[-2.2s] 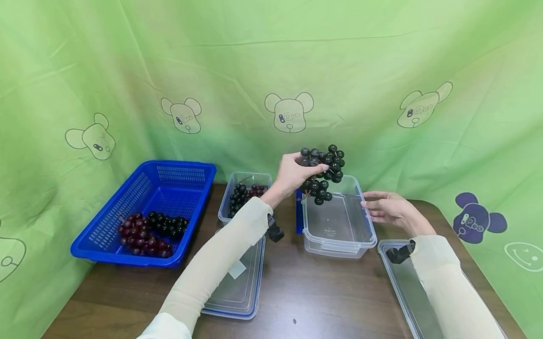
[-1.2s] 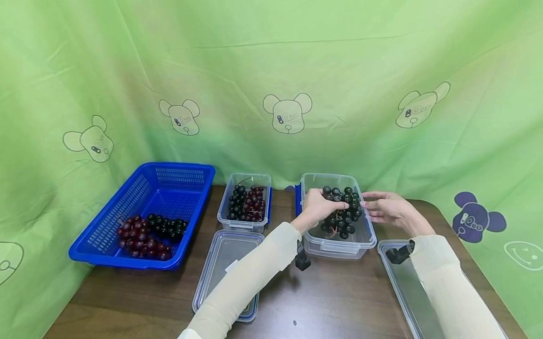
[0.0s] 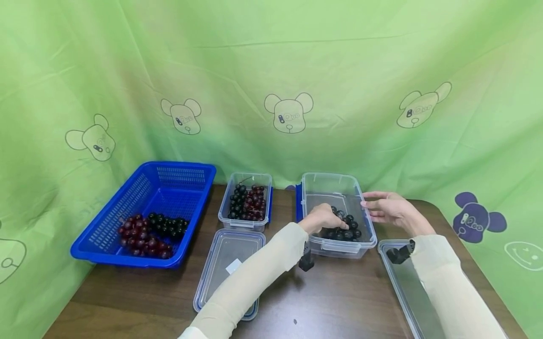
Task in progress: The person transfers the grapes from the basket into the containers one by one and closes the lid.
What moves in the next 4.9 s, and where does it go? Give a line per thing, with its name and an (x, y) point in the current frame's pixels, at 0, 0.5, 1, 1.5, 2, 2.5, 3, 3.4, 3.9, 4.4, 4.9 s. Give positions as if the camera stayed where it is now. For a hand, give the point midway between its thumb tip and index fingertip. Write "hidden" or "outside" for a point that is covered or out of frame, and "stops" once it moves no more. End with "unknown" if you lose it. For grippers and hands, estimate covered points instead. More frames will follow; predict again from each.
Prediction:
black grape bunch: (168, 226) (168, 226) (168, 226) (168, 226) (168, 226) (168, 226) (168, 226) (168, 226) (179, 224) (183, 222) (184, 213)
left hand: (355, 225) (353, 219) (342, 190) (290, 187) (228, 197) (201, 219) (196, 226) (195, 231) (198, 231) (198, 230) (197, 217)

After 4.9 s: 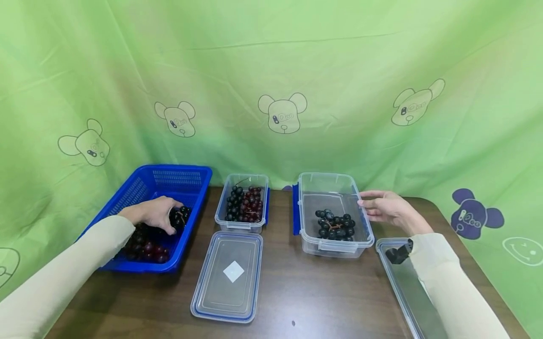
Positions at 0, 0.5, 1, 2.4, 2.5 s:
black grape bunch: (175, 217) (164, 198) (164, 180) (202, 157) (209, 156)
left hand: (193, 220) (187, 191) (185, 172) (224, 150) (229, 147)

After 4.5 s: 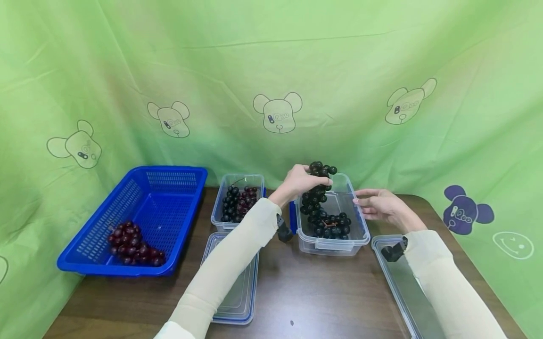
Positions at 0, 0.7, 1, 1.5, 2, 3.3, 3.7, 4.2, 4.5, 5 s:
black grape bunch: (316, 188) (316, 199) (316, 199) (314, 211) hidden (310, 199) stops
red grape bunch: (133, 246) (133, 246) (133, 246) (133, 246) (133, 246) (133, 246) (133, 246) (133, 246) (133, 246) (146, 254)
left hand: (335, 174) (337, 187) (337, 189) (330, 190) unknown

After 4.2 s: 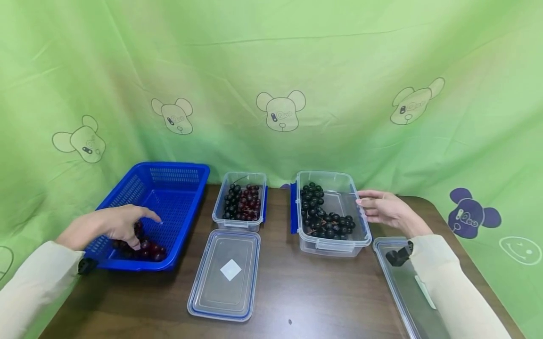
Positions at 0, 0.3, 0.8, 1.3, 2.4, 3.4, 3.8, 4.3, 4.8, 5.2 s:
red grape bunch: (142, 246) (142, 246) (144, 248) (143, 249) (147, 229) (157, 201) (161, 189) (183, 180) (223, 166) (253, 156)
left hand: (164, 236) (156, 245) (157, 252) (158, 252) (169, 226) (182, 195) (187, 180) (206, 169) (243, 156) (271, 148)

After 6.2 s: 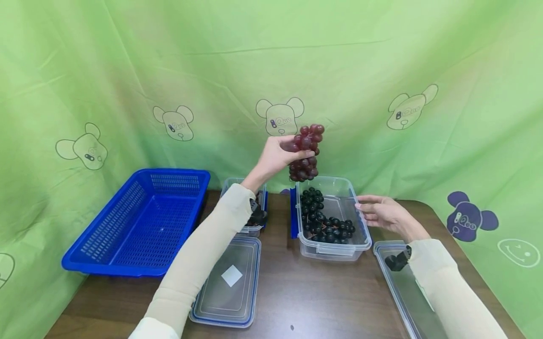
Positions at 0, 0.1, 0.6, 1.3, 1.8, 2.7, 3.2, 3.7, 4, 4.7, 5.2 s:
red grape bunch: hidden (310, 156) (331, 170) (348, 184) (354, 190) (351, 215) (351, 220) (342, 211) stops

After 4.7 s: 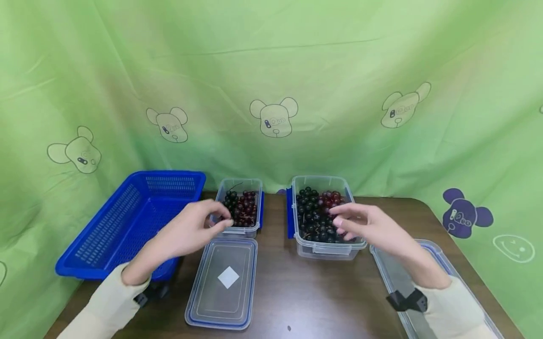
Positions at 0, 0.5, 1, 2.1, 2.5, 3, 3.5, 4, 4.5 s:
small clear lid with diamond label: (224, 280) (224, 280) (223, 279) (224, 283) (225, 285) (229, 256) (234, 204) (235, 189) (237, 191)
left hand: (247, 220) (232, 271) (226, 263) (214, 267) (217, 266) (220, 235) (226, 188) (229, 179) (225, 187)
right hand: (345, 217) (281, 269) (273, 278) (270, 278) (273, 279) (282, 252) (283, 200) (277, 185) (277, 187)

